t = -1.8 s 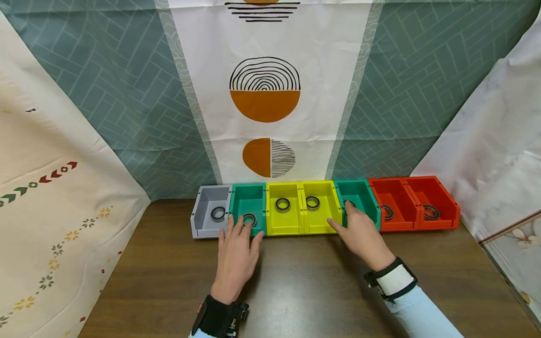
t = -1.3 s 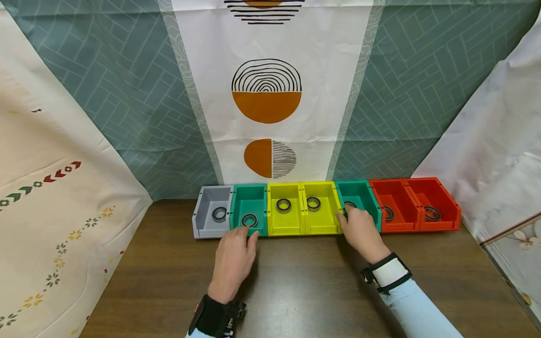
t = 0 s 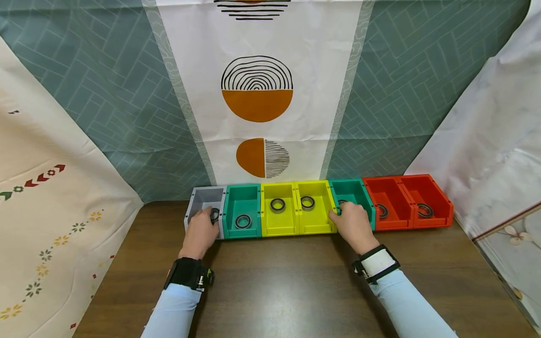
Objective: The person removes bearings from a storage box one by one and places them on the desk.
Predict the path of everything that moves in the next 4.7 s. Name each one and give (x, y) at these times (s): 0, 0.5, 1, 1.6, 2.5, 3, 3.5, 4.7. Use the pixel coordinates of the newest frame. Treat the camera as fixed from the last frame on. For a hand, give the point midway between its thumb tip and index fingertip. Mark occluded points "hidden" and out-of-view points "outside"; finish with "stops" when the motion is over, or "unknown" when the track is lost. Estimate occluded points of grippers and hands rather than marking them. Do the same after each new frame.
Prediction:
black and silver ring bearing: (212, 214) (213, 213) (212, 214) (205, 207) (240, 239) (240, 254) (237, 256) (234, 258)
left hand: (211, 214) (212, 212) (211, 213) (203, 205) (243, 238) (243, 256) (240, 260) (247, 210)

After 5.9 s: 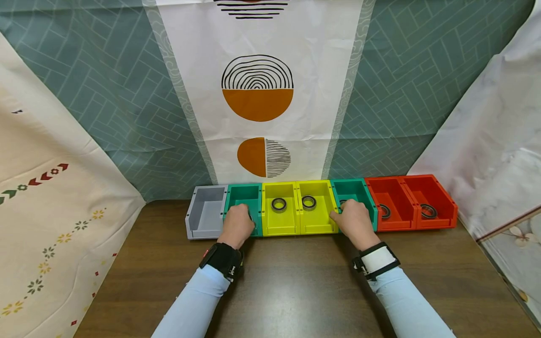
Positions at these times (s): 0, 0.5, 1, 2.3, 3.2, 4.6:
black and silver ring bearing: (248, 217) (247, 216) (240, 203) (258, 235) (266, 253) (265, 254)
left hand: (248, 219) (248, 221) (244, 199) (265, 236) (269, 253) (270, 255)

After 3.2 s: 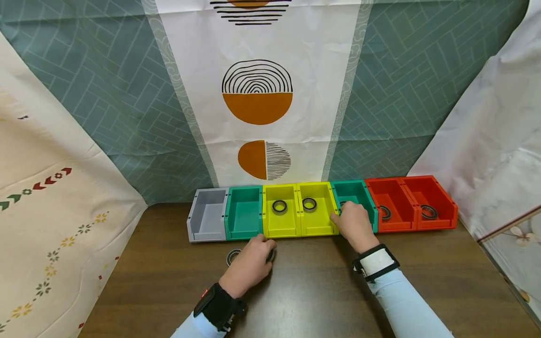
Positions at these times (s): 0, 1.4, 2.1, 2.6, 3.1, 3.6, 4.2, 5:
left hand: (270, 255) (271, 256) (284, 212) (290, 207) (290, 208) (290, 207) (289, 213) (286, 217)

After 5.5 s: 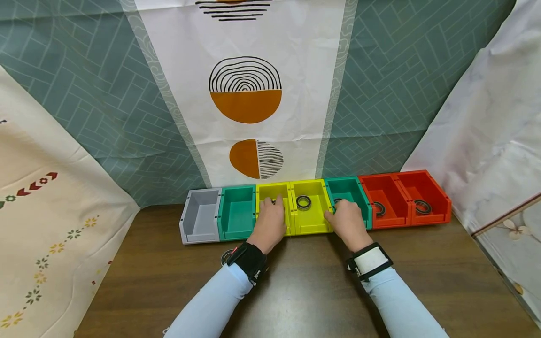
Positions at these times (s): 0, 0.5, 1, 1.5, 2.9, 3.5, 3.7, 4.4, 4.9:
black and silver ring bearing: (273, 204) (275, 202) (279, 216) (283, 229) (290, 256) stops
left hand: (279, 208) (281, 199) (282, 213) (287, 229) (292, 257) (291, 259) (291, 256) (309, 214) (317, 206)

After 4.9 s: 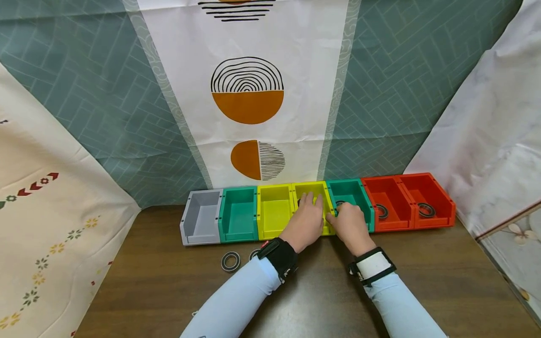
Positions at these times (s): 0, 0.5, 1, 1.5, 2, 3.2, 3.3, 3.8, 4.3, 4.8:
black and silver ring bearing: (305, 204) (305, 204) (306, 202) (306, 204) (307, 204) (317, 201) (316, 199) (312, 206) (312, 229) (314, 244)
left hand: (319, 207) (319, 208) (317, 207) (318, 210) (320, 212) (317, 203) (316, 200) (313, 205) (313, 229) (315, 244)

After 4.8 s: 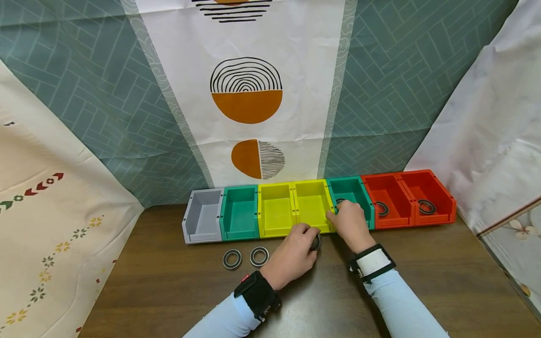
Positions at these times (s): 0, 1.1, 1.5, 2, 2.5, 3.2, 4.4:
black and silver ring bearing: (314, 241) (322, 255) stops
left hand: (315, 242) (323, 257) (321, 257) (317, 240) (272, 207) (257, 211) (256, 211)
right hand: (330, 216) (330, 212) (330, 213) (329, 214) (329, 217) (329, 214) (338, 199)

